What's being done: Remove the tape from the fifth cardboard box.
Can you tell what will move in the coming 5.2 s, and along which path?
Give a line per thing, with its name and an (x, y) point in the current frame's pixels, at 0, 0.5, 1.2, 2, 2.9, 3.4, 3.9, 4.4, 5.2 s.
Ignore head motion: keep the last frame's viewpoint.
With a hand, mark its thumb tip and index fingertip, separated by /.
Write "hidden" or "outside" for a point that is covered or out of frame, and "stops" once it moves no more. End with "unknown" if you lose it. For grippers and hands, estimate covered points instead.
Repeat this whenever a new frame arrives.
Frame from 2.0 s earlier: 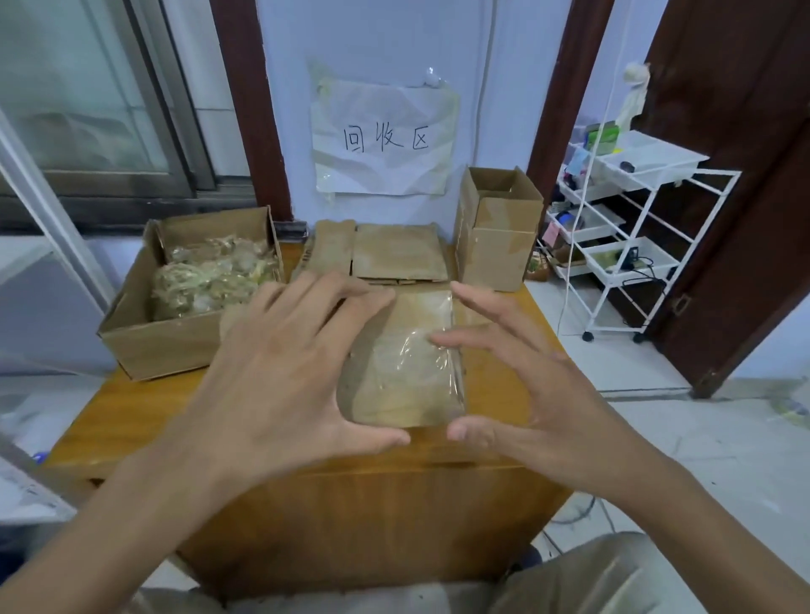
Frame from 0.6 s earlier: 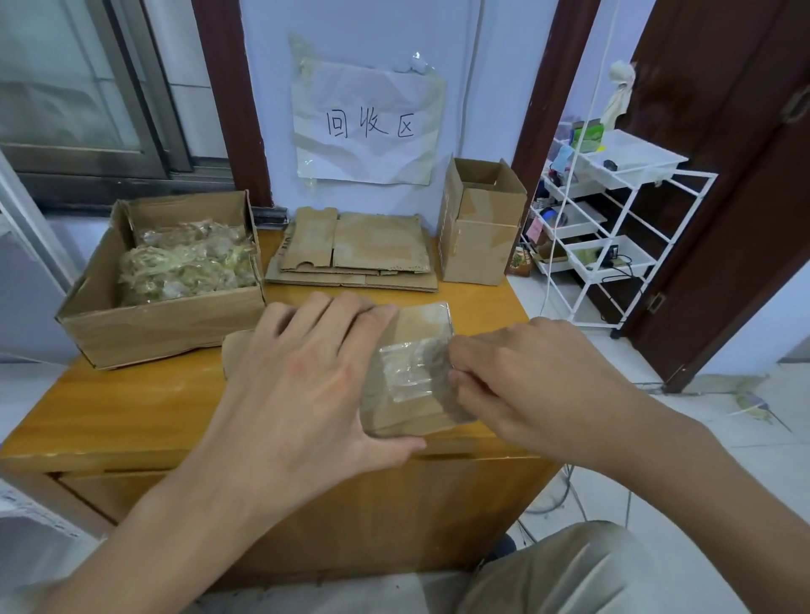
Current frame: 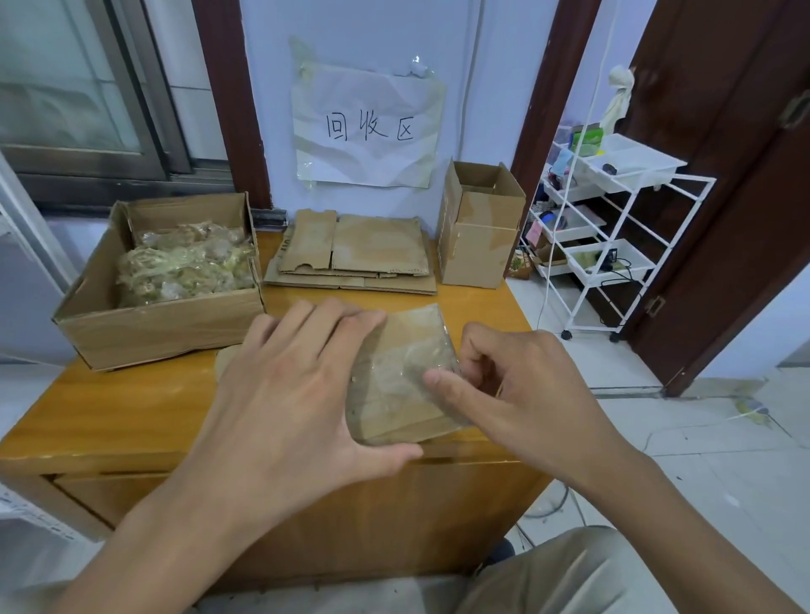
small brown cardboard box: (377, 377) (373, 421) (389, 373) (392, 388) (426, 371) (386, 341) (400, 351) (421, 353) (401, 351)
long strip of clear tape: (445, 361) (442, 321) (439, 229) (440, 255) (422, 261) (413, 280) (454, 333) (489, 335) (470, 322)
left hand: (424, 455)/(370, 326) (426, 380)/(379, 313) (371, 263)/(353, 285) (362, 284)/(353, 303) (369, 280)/(369, 297) (447, 381)/(428, 287) (473, 387)/(461, 305) (503, 381)/(486, 308) (450, 393)/(429, 322)
right hand: (431, 368)/(479, 390) (455, 316)/(451, 343) (429, 270)/(429, 287) (415, 282)/(419, 299) (446, 258)/(453, 273) (479, 318)/(459, 300) (471, 351)/(471, 346) (509, 335)/(506, 336) (500, 327)/(481, 338)

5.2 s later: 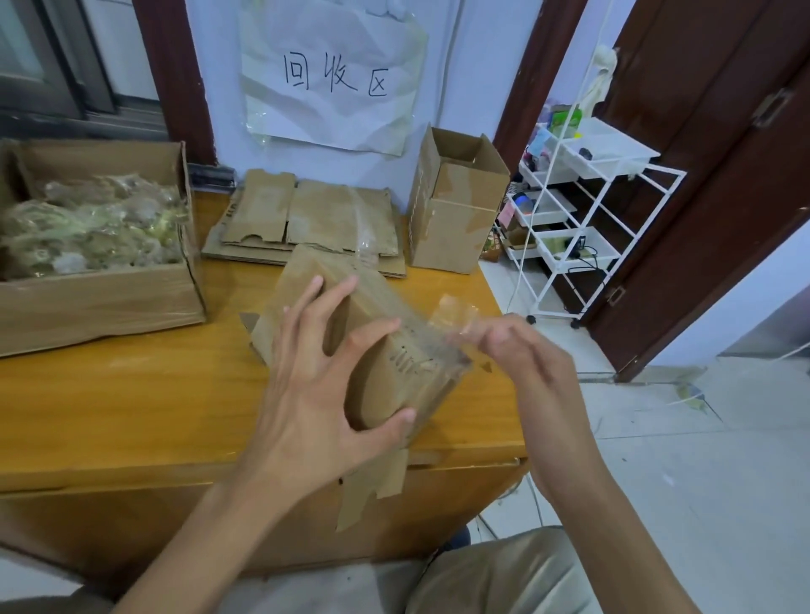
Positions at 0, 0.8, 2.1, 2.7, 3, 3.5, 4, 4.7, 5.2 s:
small brown cardboard box: (361, 354) (291, 371) (295, 371) (323, 316) (320, 321) (299, 305) (285, 363) (281, 351) (281, 362)
long strip of clear tape: (445, 323) (288, 280) (392, 332) (431, 289) (441, 286) (405, 288) (415, 277) (400, 262) (408, 264)
left hand: (417, 408)/(396, 320) (285, 354)/(269, 318) (396, 436)/(360, 237) (377, 410)/(383, 204) (363, 403)/(383, 207) (349, 389)/(361, 203) (366, 364)/(377, 166) (360, 339)/(350, 166) (347, 321)/(339, 170)
right hand: (482, 333)/(458, 343) (353, 355)/(354, 348) (416, 393)/(426, 370) (428, 323)/(461, 379) (443, 323)/(466, 375) (403, 373)/(403, 354) (430, 322)/(434, 331) (416, 298)/(427, 266) (403, 308)/(430, 329)

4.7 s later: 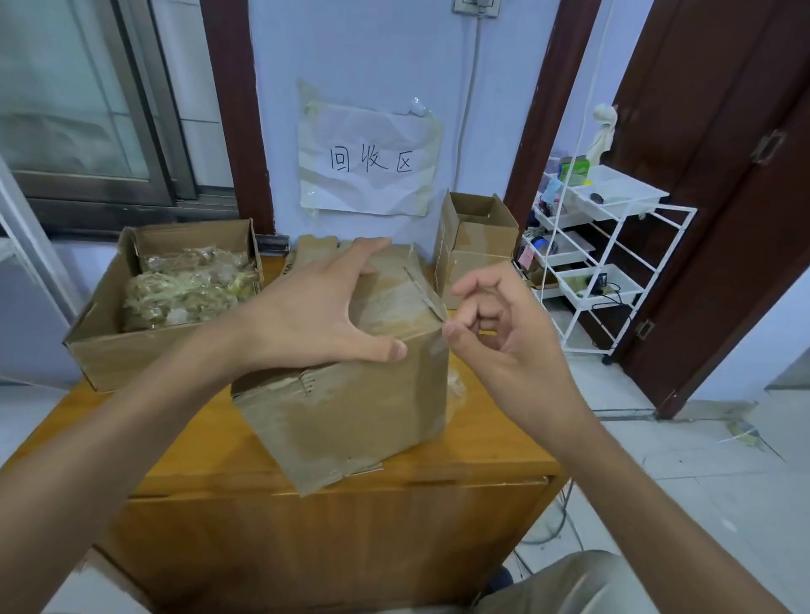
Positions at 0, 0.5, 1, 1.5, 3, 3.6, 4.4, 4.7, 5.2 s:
small brown cardboard box: (352, 367) (352, 375) (351, 342) (379, 391) (396, 380) (398, 388) (397, 392) (392, 383) (400, 389)
long strip of clear tape: (433, 301) (438, 302) (441, 314) (464, 377) (478, 394) (474, 393) (480, 377) (491, 365) (486, 375)
left hand: (408, 354)/(394, 238) (399, 341)/(386, 240) (404, 388)/(393, 233) (414, 480)/(419, 317) (433, 467)/(410, 330) (431, 468)/(407, 332) (424, 471)/(396, 334) (419, 463)/(388, 327) (427, 468)/(397, 333)
right hand: (445, 326)/(452, 303) (436, 334)/(456, 348) (437, 366)/(451, 350) (444, 428)/(471, 372) (473, 383)/(477, 396) (435, 396)/(450, 387) (488, 348)/(493, 364) (524, 341)/(518, 355) (495, 368)/(467, 372)

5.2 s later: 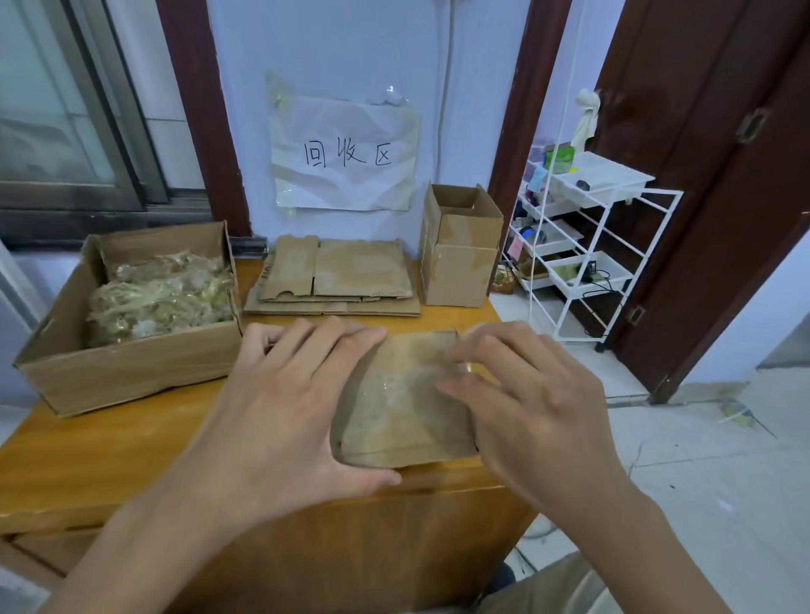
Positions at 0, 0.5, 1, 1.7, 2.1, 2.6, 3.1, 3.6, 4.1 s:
small brown cardboard box: (377, 399) (378, 401) (377, 393) (382, 394) (383, 379) (356, 355) stops
small scrap of clear tape: hidden hidden hidden (449, 371) (436, 372) (413, 384) (325, 443) (176, 442) (10, 390)
long strip of clear tape: (468, 380) (473, 392) (470, 388) (472, 398) (445, 364) (421, 333) (356, 381) (356, 381) hidden
left hand: (409, 485)/(373, 336) (404, 487)/(372, 341) (402, 475)/(366, 337) (409, 473)/(366, 336) (411, 454)/(364, 321) (374, 449)/(362, 391) (312, 465)/(314, 450) (164, 454)/(112, 426) outside
right hand: (478, 371)/(450, 375) (448, 371)/(466, 330) (472, 358)/(464, 356) (460, 370)/(464, 379) (445, 374)/(449, 383) (425, 366)/(422, 376) (341, 408)/(333, 417) (195, 410)/(191, 419) (8, 398)/(14, 389)

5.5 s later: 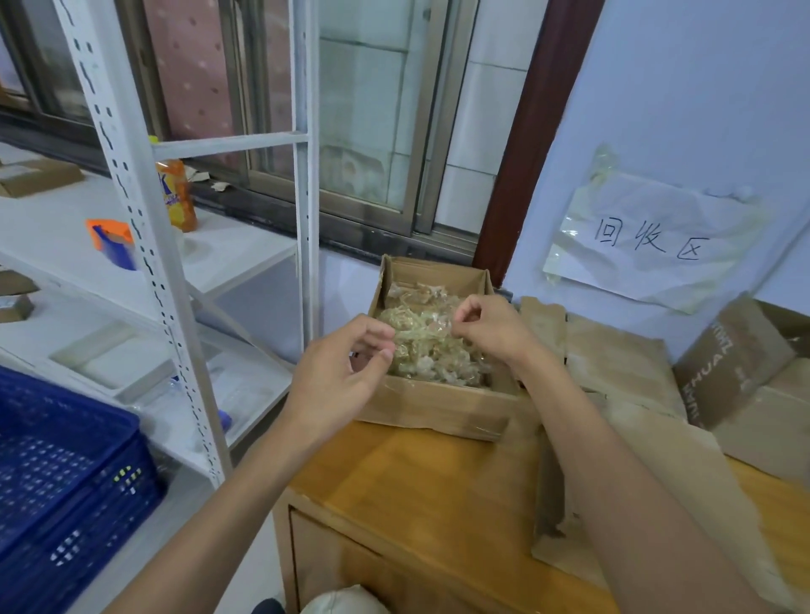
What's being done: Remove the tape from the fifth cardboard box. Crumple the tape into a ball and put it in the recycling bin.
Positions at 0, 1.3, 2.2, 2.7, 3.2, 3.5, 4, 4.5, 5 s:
small brown cardboard box: (658, 500) (647, 508) (712, 534) (727, 533) (690, 549) (651, 525) (646, 499) stops
left hand: (389, 350)/(397, 337) outside/(729, 564) (713, 593)/(726, 535) (741, 573)/(719, 510) (690, 593)/(661, 514) (667, 598)/(654, 536) outside outside outside
right hand: (451, 333)/(457, 330) outside outside outside outside outside outside outside outside

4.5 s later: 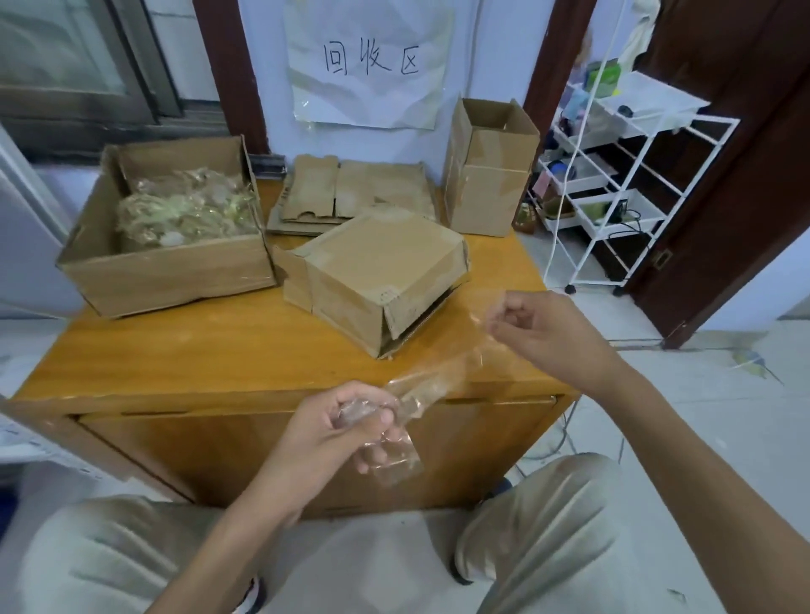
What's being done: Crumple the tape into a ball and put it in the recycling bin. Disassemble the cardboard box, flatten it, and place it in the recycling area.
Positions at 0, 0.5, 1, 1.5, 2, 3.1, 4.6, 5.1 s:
small brown cardboard box: (377, 276) (377, 276) (377, 276) (377, 276) (377, 276) (377, 276) (403, 284) (383, 243)
long strip of clear tape: (411, 399) (389, 397) (382, 385) (372, 360) (244, 313) (189, 175) hidden hidden
left hand: (392, 413)/(396, 409) (383, 391)/(400, 371) (392, 386)/(392, 366) (348, 346)/(385, 331) (246, 297)/(254, 258) (117, 222)/(114, 181) (387, 255)/(384, 242) (365, 203)/(299, 186)
right hand: (489, 325)/(490, 333) (406, 381)/(392, 371) (388, 382)/(386, 343) (385, 355)/(377, 349) (246, 289)/(233, 285) (209, 183)/(188, 169) (451, 297)/(480, 263) (475, 247)/(474, 283)

